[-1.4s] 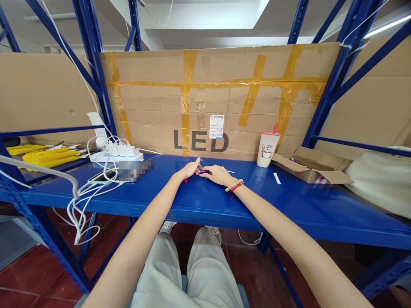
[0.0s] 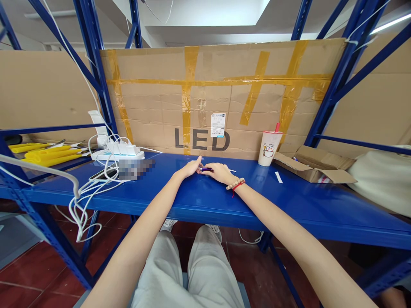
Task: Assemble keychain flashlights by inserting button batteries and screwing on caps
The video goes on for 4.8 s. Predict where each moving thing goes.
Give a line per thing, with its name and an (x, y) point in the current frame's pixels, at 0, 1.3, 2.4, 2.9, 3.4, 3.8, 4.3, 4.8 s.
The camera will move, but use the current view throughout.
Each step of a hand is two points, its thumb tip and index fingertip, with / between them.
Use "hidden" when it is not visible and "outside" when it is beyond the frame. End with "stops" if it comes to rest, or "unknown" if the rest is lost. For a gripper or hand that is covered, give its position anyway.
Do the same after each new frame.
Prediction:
purple keychain flashlight: (206, 169) (206, 169) (208, 168) (206, 169) (211, 168) (216, 167) (207, 171) (209, 169)
left hand: (202, 155)/(204, 169) (202, 155)/(204, 169) (203, 154)/(204, 169) (202, 155)/(204, 169) (201, 157)/(200, 168) (202, 159)/(200, 172) (202, 164)/(201, 164) (203, 167)/(201, 168)
right hand: (202, 171)/(203, 171) (202, 171)/(203, 171) (203, 167)/(206, 171) (202, 171)/(203, 171) (207, 168)/(209, 168) (214, 168)/(219, 165) (205, 172)/(199, 169) (210, 170)/(203, 168)

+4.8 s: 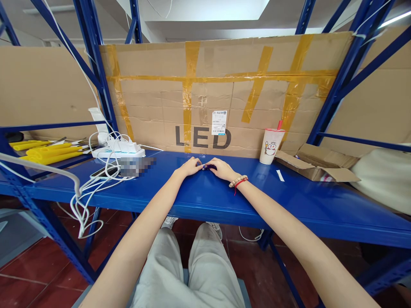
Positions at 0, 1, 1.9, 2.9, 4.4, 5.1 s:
bunch of blue-purple keychain flashlights: hidden hidden (198, 164) (196, 161) (181, 161) (181, 161)
left hand: (204, 165)/(202, 166) (206, 166)/(204, 163) (199, 166)/(199, 163) (187, 164)/(190, 162) (205, 168)/(204, 167) (201, 167)/(201, 167)

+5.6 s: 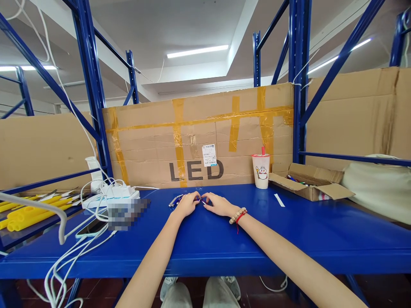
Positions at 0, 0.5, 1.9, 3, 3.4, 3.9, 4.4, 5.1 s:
right hand: (205, 206)/(201, 199) (204, 198)/(203, 203) (210, 195)/(208, 195) (203, 199)/(203, 197) (204, 200)/(204, 200) (207, 203)/(206, 203) (206, 203)/(205, 202) (204, 197)/(203, 197)

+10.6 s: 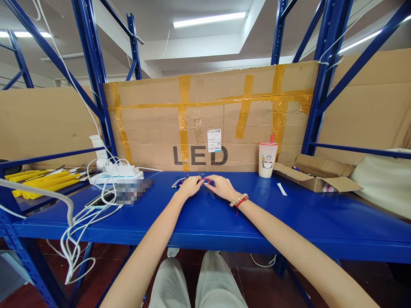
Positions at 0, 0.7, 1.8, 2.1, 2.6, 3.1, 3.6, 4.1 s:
right hand: (206, 183)/(204, 180) (205, 184)/(206, 184) (204, 187)/(208, 193) stops

